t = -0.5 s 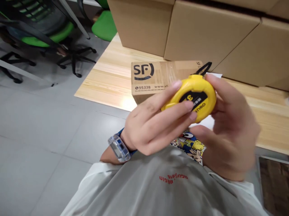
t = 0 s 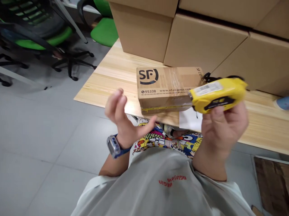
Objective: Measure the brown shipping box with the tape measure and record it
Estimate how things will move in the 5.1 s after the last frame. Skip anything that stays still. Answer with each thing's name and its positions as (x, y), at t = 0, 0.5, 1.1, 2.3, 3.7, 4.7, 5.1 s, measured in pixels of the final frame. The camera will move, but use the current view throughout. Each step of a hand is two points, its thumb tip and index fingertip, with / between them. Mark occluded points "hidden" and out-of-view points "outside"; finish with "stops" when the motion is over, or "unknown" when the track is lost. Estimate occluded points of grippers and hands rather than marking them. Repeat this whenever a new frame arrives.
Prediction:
brown SF Express shipping box: (171, 89) (171, 89) (157, 93) (153, 99) (167, 91) (167, 90) (164, 95)
yellow tape measure: (218, 95) (231, 90) (172, 75) (146, 79) (205, 82) (209, 77) (162, 85)
left hand: (159, 121)/(127, 97) (152, 115)/(139, 82) (149, 98)/(139, 87) (145, 103)/(122, 81) (141, 104)/(136, 89) stops
right hand: (210, 108)/(218, 89) (221, 100)/(230, 91) (173, 79)/(176, 58) (132, 80)/(145, 78) (198, 84)/(198, 73) (199, 77)/(201, 69) (152, 91)/(152, 80)

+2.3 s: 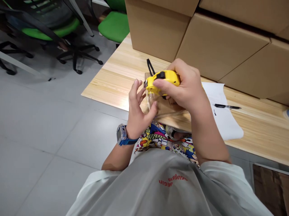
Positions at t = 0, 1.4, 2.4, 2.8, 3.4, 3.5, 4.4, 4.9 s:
brown SF Express shipping box: (166, 102) (179, 94) (179, 93) (176, 98) (171, 98) (174, 95) (172, 99) (172, 101)
yellow tape measure: (163, 82) (220, 88) (225, 84) (176, 89) (181, 81) (196, 71) (182, 74) (191, 92)
left hand: (158, 105)/(136, 81) (152, 106)/(147, 90) (152, 105)/(146, 89) (153, 105)/(146, 90) (155, 106)/(151, 89) (157, 107)/(154, 90) (166, 84)/(168, 69) (169, 83)/(172, 74)
right hand: (151, 82)/(160, 80) (212, 90)/(212, 78) (215, 83)/(217, 75) (166, 94)/(166, 82) (175, 84)/(177, 68) (185, 73)/(193, 60) (174, 77)/(175, 71) (185, 94)/(186, 90)

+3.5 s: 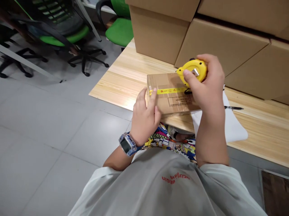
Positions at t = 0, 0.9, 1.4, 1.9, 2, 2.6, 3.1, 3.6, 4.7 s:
brown SF Express shipping box: (173, 94) (172, 99) (172, 101) (178, 98) (178, 98) (178, 98) (173, 102) (177, 96) (180, 88)
yellow tape measure: (193, 71) (181, 75) (189, 92) (206, 126) (203, 124) (208, 119) (181, 81) (206, 76) (241, 79)
left hand: (156, 106)/(155, 90) (165, 84)/(168, 70) (168, 83)/(172, 75) (167, 83)/(172, 76) (167, 83)/(172, 76) (167, 83)/(171, 76) (167, 83)/(171, 76) (164, 82)/(163, 70) (157, 101)/(154, 87)
right hand: (183, 74)/(190, 61) (174, 78)/(174, 72) (183, 94)/(184, 89) (196, 122)/(199, 120) (195, 120)/(200, 118) (199, 114)/(205, 108) (177, 87)/(181, 74) (203, 75)/(214, 64) (247, 77)/(252, 61)

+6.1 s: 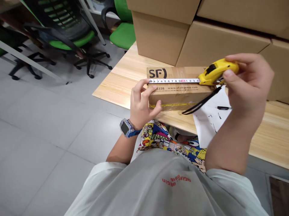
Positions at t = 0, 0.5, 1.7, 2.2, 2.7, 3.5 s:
brown SF Express shipping box: (179, 88) (178, 88) (181, 86) (171, 86) stops
yellow tape measure: (219, 72) (237, 73) (157, 72) (157, 69) (149, 69) (159, 70)
black pen: (227, 108) (227, 108) (227, 108) (227, 108) (228, 108) (258, 87)
left hand: (158, 101)/(156, 87) (157, 101)/(157, 86) (161, 102)/(157, 86) (175, 89)/(135, 46) (159, 83)/(140, 50) (161, 89)/(156, 53)
right hand: (220, 77)/(227, 58) (242, 77)/(250, 62) (162, 86)/(146, 58) (256, 88)/(252, 71) (233, 111)/(224, 107) (236, 99)/(262, 64)

